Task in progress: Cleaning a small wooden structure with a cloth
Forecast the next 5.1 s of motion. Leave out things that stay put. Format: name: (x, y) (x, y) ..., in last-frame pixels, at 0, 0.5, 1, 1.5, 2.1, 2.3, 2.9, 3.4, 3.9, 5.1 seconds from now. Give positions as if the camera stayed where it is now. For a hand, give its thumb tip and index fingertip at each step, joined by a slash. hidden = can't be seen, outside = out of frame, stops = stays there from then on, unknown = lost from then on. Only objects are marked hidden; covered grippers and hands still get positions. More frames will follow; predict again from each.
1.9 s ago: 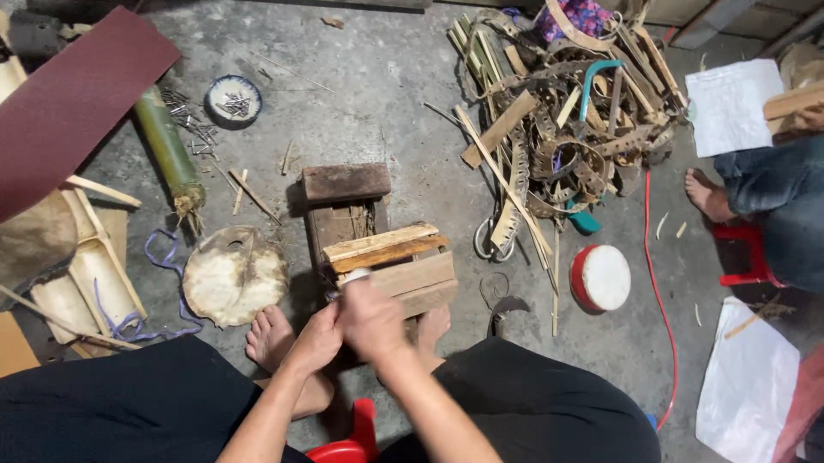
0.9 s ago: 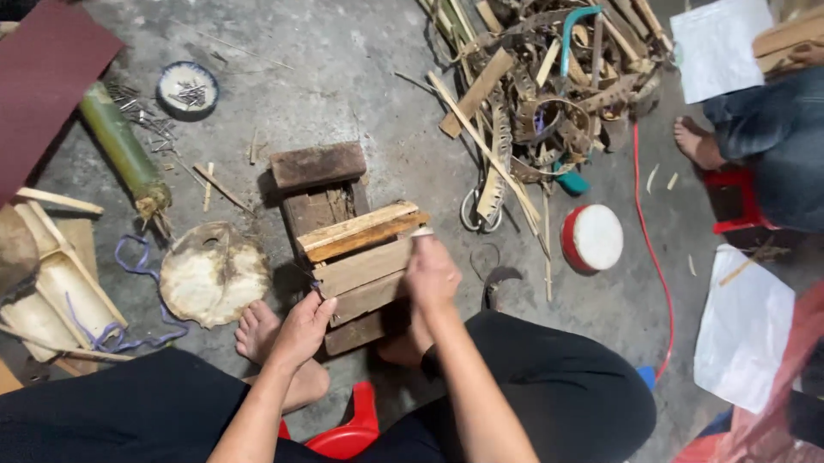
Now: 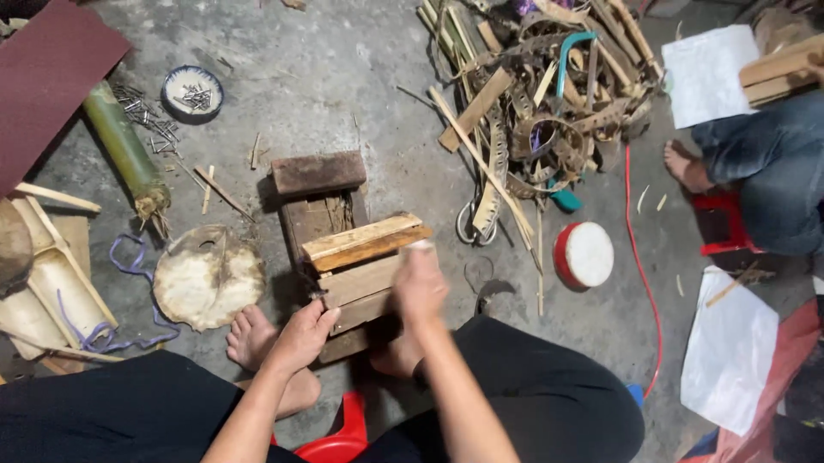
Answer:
small folded cloth: (421, 246) (344, 279) (434, 246) (433, 245) (432, 244) (323, 292) (427, 258) (421, 261) (402, 261) (374, 250)
left hand: (336, 310)/(343, 300) (334, 306)/(339, 296) (327, 283)/(317, 302) (339, 302)/(337, 292) (341, 308)/(338, 294) (344, 311)/(342, 297) (328, 287)/(319, 274) (329, 291)/(326, 280) (343, 297)/(330, 269) (336, 317)/(331, 276)
right hand: (402, 270)/(405, 267) (353, 300)/(357, 299) (445, 249)/(439, 251) (443, 259)/(437, 265) (434, 259)/(436, 255) (343, 308)/(338, 303) (431, 265)/(433, 273) (423, 269)/(427, 274) (403, 271)/(402, 267) (381, 252)/(376, 253)

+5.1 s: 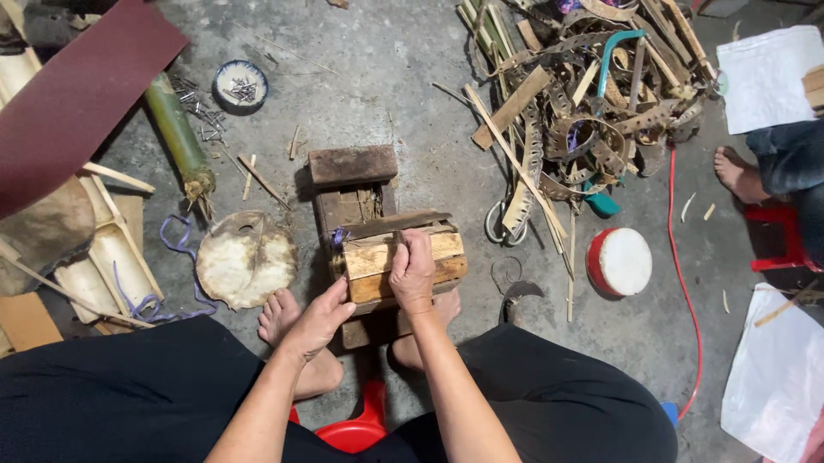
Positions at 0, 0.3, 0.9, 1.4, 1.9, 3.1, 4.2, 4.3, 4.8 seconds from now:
small wooden slatted barrel structure: (399, 261) (402, 262) (408, 256) stops
small folded cloth: (399, 240) (470, 250) (418, 269) (390, 277) (386, 284) hidden (469, 268) (463, 266) (465, 260)
left hand: (359, 305)/(356, 265) (357, 298)/(354, 261) (367, 293)/(366, 260) (360, 287)/(364, 264) (362, 290)/(364, 266) (375, 294)/(376, 268) (373, 301)/(371, 276) stops
right hand: (406, 243)/(401, 244) (469, 257)/(467, 256) (407, 291)/(405, 281) (390, 293)/(385, 287) (385, 305)/(388, 295) (402, 304)/(407, 307) (469, 277)/(467, 270) (451, 281)/(448, 281) (462, 281)/(460, 283)

